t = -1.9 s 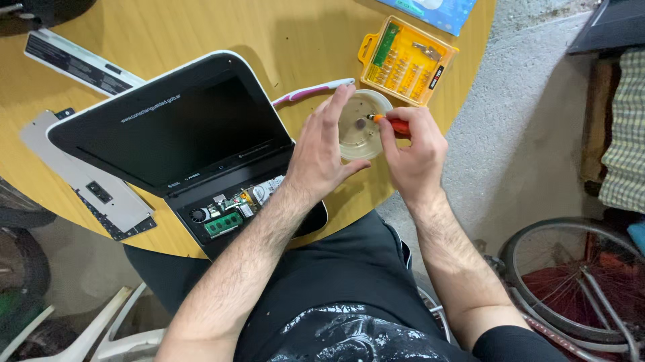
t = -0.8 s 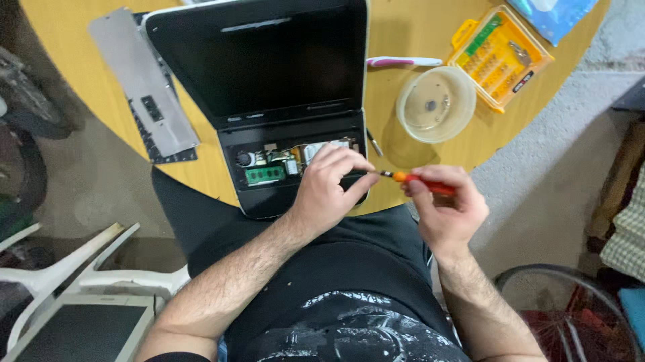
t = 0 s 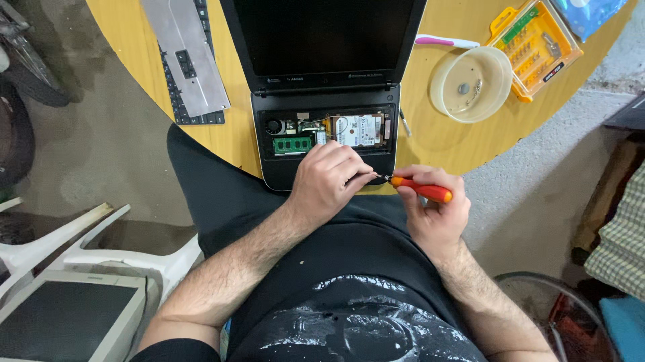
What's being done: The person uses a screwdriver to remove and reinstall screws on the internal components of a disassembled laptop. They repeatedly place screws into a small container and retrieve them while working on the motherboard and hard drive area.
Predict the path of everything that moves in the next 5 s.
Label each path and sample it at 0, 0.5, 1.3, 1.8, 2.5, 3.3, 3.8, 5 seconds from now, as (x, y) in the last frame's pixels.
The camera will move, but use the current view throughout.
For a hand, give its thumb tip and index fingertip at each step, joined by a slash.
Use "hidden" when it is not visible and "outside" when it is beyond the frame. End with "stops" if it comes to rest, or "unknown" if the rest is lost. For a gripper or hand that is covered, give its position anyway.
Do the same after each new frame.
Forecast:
red and orange screwdriver: (417, 188) (418, 194) (431, 186) (419, 167) (425, 168) (418, 167) (382, 167) (339, 170)
left hand: (373, 169)/(369, 173) (376, 172)/(368, 178) (367, 171)/(362, 160) (381, 166)/(382, 152) (375, 167)/(371, 157) (362, 163)/(361, 141) (300, 147)/(298, 141) (308, 165)/(306, 167)
right hand: (399, 188)/(420, 181) (398, 192)/(418, 184) (411, 184)/(429, 181) (409, 163)/(423, 162) (415, 163)/(431, 162) (407, 163)/(421, 163) (374, 166)/(387, 161) (328, 167)/(332, 165)

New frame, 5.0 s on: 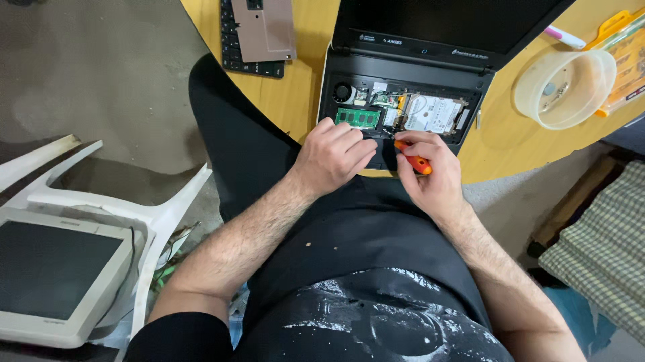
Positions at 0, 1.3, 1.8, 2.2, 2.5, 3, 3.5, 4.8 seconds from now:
red and orange screwdriver: (412, 158) (399, 137) (394, 140) (398, 136) (396, 138) (398, 136) (395, 137) (510, 179)
left hand: (374, 146)/(370, 147) (377, 146)/(383, 132) (380, 153)/(369, 138) (379, 149)/(365, 140) (376, 147)/(362, 145) (374, 144)/(360, 147) (373, 142)/(359, 149) (388, 148)/(389, 133)
right hand: (399, 153)/(406, 151) (400, 142)/(413, 143) (399, 140)/(414, 146) (398, 145)/(419, 142) (391, 143)/(416, 142) (401, 139)/(419, 148) (399, 141)/(416, 147) (512, 174)/(502, 172)

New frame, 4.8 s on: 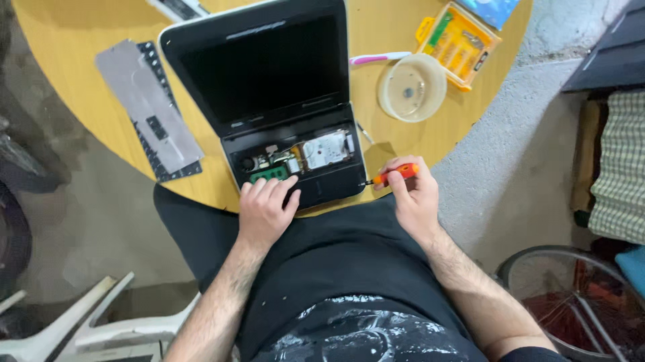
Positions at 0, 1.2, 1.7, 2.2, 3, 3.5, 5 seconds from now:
red and orange screwdriver: (394, 175) (460, 124) (436, 116) (439, 114) (383, 146) (324, 134) (311, 130)
left hand: (301, 190)/(297, 179) (297, 183)/(298, 179) (294, 181)/(295, 181) (295, 179)/(294, 180) (296, 181)/(294, 178) (292, 182)/(289, 181) (309, 180)/(284, 150)
right hand: (392, 171)/(387, 172) (456, 123)/(467, 115) (426, 115)/(435, 108) (428, 115)/(436, 109) (389, 142)/(389, 139) (321, 136)/(328, 117) (304, 133)/(311, 115)

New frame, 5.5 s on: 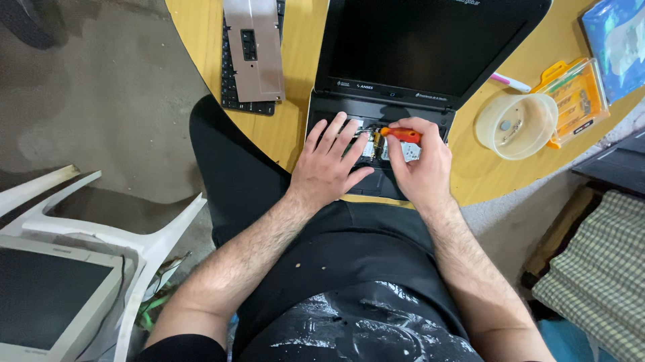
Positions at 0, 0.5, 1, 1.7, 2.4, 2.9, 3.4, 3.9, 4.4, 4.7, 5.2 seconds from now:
red and orange screwdriver: (399, 134) (391, 132) (392, 133) (384, 135) (375, 136) (376, 137) (380, 138) (377, 137) (374, 136) stops
left hand: (374, 169)/(367, 134) (373, 168)/(367, 135) (373, 168)/(367, 135) (369, 149)/(362, 117) (376, 137)/(374, 107) (377, 137)/(367, 98) (378, 138)/(368, 102) stops
right hand: (390, 136)/(402, 122) (385, 135)/(395, 121) (384, 137)/(393, 124) (378, 137)/(389, 133) (379, 137)/(389, 141) (378, 147)/(385, 141) (381, 149)/(388, 139) (381, 140)/(393, 141) (375, 137)/(379, 132) (376, 134)/(384, 130) (374, 135)/(384, 137)

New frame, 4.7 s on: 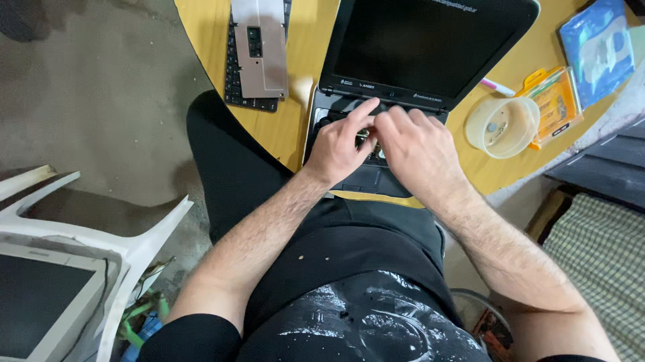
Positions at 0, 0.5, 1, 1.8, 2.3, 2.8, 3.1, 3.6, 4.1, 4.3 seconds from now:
red and orange screwdriver: (375, 132) (373, 130) hidden hidden hidden hidden hidden (413, 160) (442, 202) (468, 197)
left hand: (376, 133)/(376, 100) (374, 134)/(374, 100) (372, 134)/(375, 100) (374, 132)/(375, 99) (367, 127)/(371, 96) (376, 131)/(374, 96) (375, 133)/(375, 100) (385, 152)/(390, 141) (410, 206)/(406, 207) (392, 197)/(392, 184)
right hand: (379, 131)/(386, 127) (377, 132)/(386, 134) (376, 132)/(381, 131) (373, 134)/(381, 130) (368, 130)/(376, 129) (376, 128)/(388, 131) (379, 128)/(384, 128) (404, 161)/(411, 154) (428, 201)/(433, 196) (459, 194)/(458, 188)

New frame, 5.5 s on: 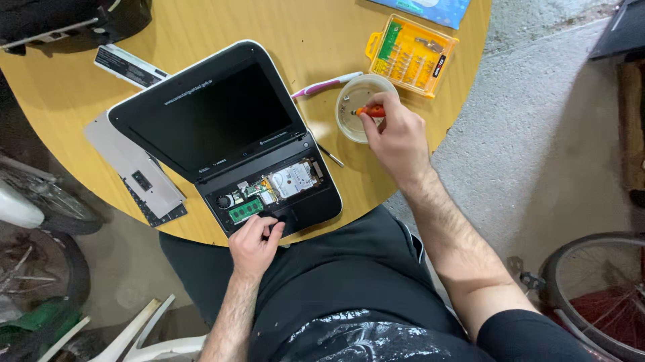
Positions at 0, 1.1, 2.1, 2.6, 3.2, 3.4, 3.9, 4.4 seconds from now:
red and orange screwdriver: (371, 112) (383, 106) (378, 152) (353, 156) (349, 149) (349, 149) (351, 155) (326, 153)
left hand: (281, 222)/(277, 224) (281, 230)/(278, 225) (279, 219)/(273, 225) (305, 199)/(295, 194) (325, 180)/(305, 152) (326, 181)/(306, 153) (333, 182)/(307, 150) (334, 188)/(310, 153)
right hand: (363, 113)/(369, 106) (375, 111)/(382, 96) (372, 152)/(383, 141) (353, 154)/(360, 147) (346, 146)/(357, 141) (345, 147)/(356, 141) (349, 154)/(359, 146) (322, 154)/(326, 150)

